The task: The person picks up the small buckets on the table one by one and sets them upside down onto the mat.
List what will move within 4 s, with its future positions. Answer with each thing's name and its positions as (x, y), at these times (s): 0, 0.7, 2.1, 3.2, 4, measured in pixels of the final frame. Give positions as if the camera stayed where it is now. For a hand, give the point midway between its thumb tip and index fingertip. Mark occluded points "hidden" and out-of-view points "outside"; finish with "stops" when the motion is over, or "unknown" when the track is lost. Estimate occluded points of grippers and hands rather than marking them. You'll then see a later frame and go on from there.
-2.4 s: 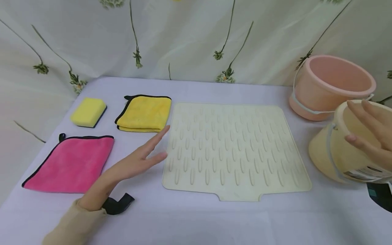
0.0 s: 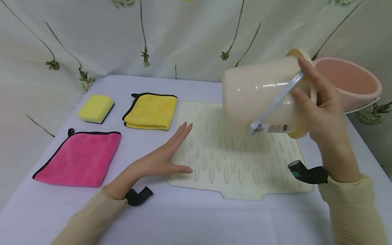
beige plastic bucket: (268, 95) (225, 106) (211, 101) (207, 108) (208, 108)
left hand: (184, 148) (183, 121) (177, 99) (177, 113) (161, 152)
right hand: (288, 77) (263, 82) (229, 103) (224, 117) (265, 116)

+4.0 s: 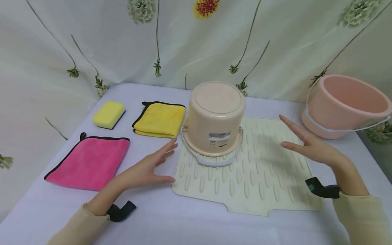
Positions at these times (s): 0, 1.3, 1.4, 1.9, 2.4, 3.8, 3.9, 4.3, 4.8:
pink plastic bucket: (347, 107) (355, 105) (353, 105) (358, 104) (344, 108) (316, 119) (316, 120) (321, 124) (324, 122)
left hand: (169, 159) (178, 181) (178, 181) (178, 181) (215, 174) (269, 137) (269, 138) (268, 133) (266, 128)
right hand: (272, 128) (322, 109) (324, 109) (335, 108) (335, 112) (317, 125) (316, 126) (316, 129) (316, 133)

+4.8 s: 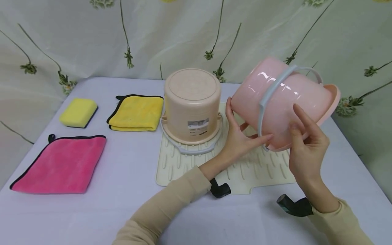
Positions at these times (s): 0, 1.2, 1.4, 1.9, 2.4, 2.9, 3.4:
pink plastic bucket: (284, 104) (275, 112) (272, 111) (272, 105) (267, 108) (264, 109) hidden
left hand: (240, 114) (239, 121) (240, 121) (246, 109) (246, 108) (245, 105) unknown
right hand: (286, 116) (310, 93) (295, 99) (288, 108) (278, 115) (278, 117) unknown

